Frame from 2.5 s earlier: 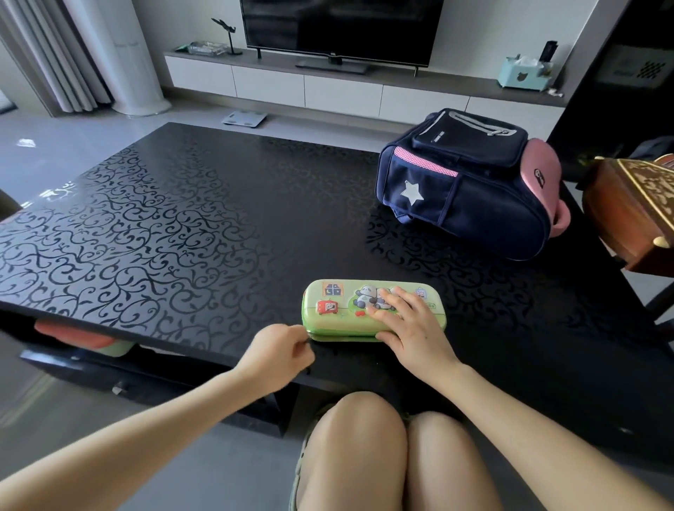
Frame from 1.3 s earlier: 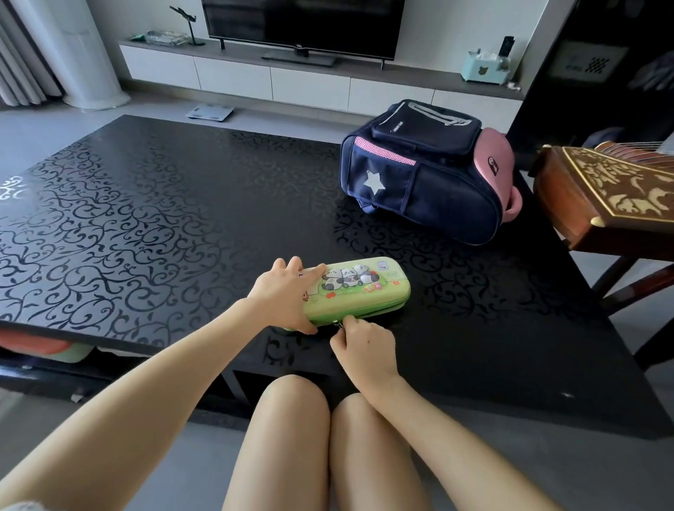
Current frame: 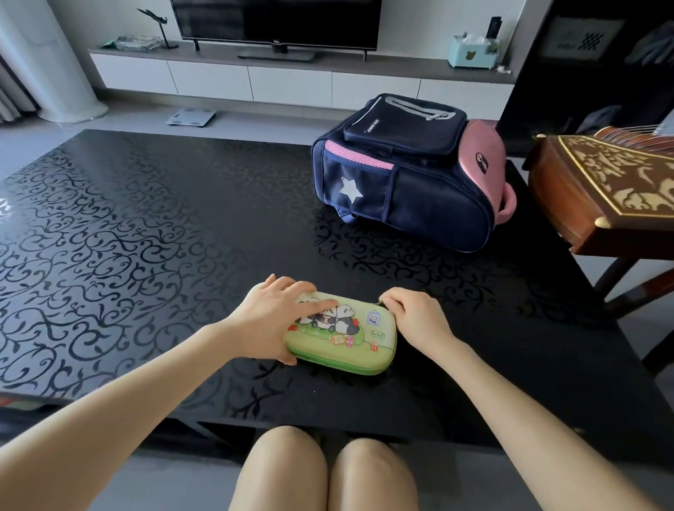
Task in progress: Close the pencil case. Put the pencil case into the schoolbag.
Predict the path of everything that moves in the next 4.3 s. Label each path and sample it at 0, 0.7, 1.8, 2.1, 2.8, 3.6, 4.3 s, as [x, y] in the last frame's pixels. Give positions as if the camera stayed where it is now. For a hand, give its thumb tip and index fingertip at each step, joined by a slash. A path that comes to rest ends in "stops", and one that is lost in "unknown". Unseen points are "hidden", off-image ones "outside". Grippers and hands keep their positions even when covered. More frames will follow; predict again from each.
green cartoon pencil case: [326, 329] [524, 316] [546, 318] [562, 343] stops
navy and pink schoolbag: [411, 171] [411, 171] [352, 211] [330, 263] [320, 277] [333, 302] [337, 301]
left hand: [303, 360]/[339, 294] [435, 259]/[445, 228] [304, 244]/[308, 259] [240, 302]/[240, 309] [285, 246]/[287, 225] [290, 264]/[281, 269] [326, 284]/[319, 294]
right hand: [388, 296]/[381, 303] [575, 321]/[562, 324] [466, 292]/[489, 263] [402, 286]/[425, 243] [426, 215]/[411, 205] [360, 294]/[376, 301] [399, 275]/[394, 254]

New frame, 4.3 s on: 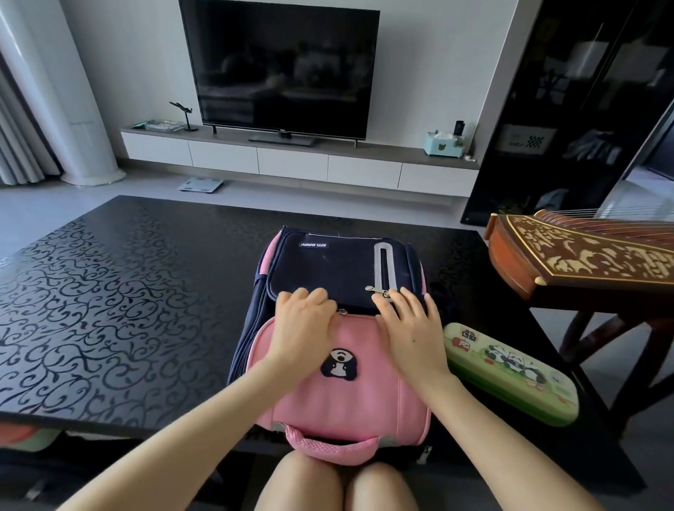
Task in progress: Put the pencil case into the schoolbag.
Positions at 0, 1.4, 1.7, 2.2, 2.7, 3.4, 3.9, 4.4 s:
green cartoon pencil case: [511, 372] [511, 379] [518, 398] [502, 374] [384, 298] [373, 294] [364, 306] [348, 312]
navy and pink schoolbag: [337, 335] [352, 336] [369, 342] [368, 352] [377, 360] [371, 353] [364, 343] [359, 335]
left hand: [330, 320]/[325, 328] [318, 303]/[309, 305] [339, 308]/[321, 318] [343, 246]/[321, 261] [350, 245]/[329, 269] [343, 257]/[326, 270] [346, 293]/[353, 272] [325, 311]/[323, 273]
right hand: [384, 314]/[381, 299] [465, 367]/[513, 355] [487, 375]/[521, 359] [481, 327]/[485, 346] [407, 274]/[430, 310] [346, 311]/[329, 290] [411, 314]/[400, 275] [414, 318]/[399, 296]

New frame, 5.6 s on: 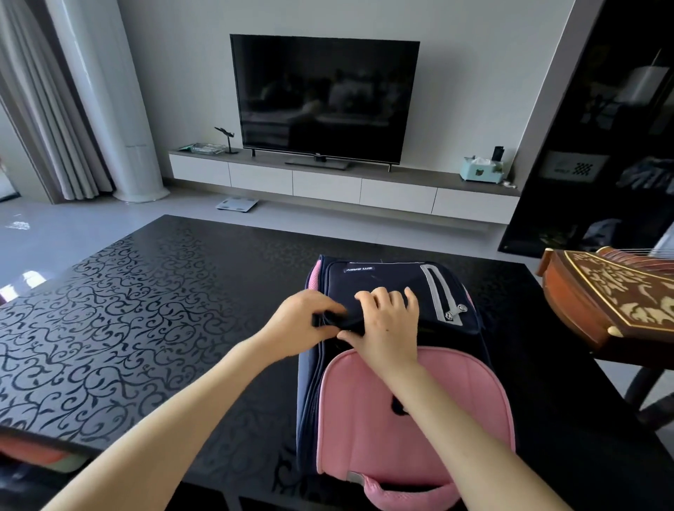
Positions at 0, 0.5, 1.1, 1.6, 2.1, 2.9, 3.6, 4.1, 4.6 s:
navy and pink schoolbag: [398, 371] [399, 371] [398, 374] [399, 373] [400, 373] [411, 381] [411, 379] [412, 379] [400, 375]
left hand: [333, 325]/[342, 309] [313, 308]/[315, 291] [313, 315]/[320, 304] [320, 306]/[321, 301] [307, 334]/[311, 335] [335, 343]/[335, 357] [330, 335]/[343, 328] [337, 327]/[337, 325] [406, 339]/[406, 306]
right hand: [345, 340]/[361, 309] [360, 367]/[362, 331] [362, 369]/[361, 338] [365, 370]/[363, 338] [364, 372]/[364, 341] [345, 364]/[354, 374] [340, 370]/[347, 365] [393, 363]/[395, 382] [483, 355]/[495, 375]

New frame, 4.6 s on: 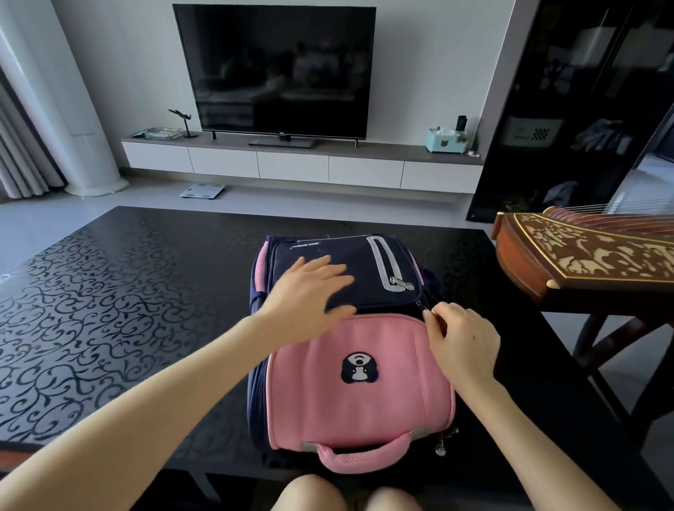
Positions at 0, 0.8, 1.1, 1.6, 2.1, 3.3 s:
navy and pink schoolbag: [350, 342] [348, 340] [348, 337] [391, 327] [396, 293] [487, 217]
left hand: [351, 307]/[353, 276] [351, 314]/[351, 290] [291, 333]/[251, 318] [374, 352]/[373, 371] [339, 324]/[335, 273] [436, 252]/[422, 253]
right hand: [428, 316]/[437, 333] [436, 295]/[440, 295] [427, 390]/[458, 381] [472, 372]/[507, 356] [502, 327]/[516, 317] [532, 157]/[546, 132]

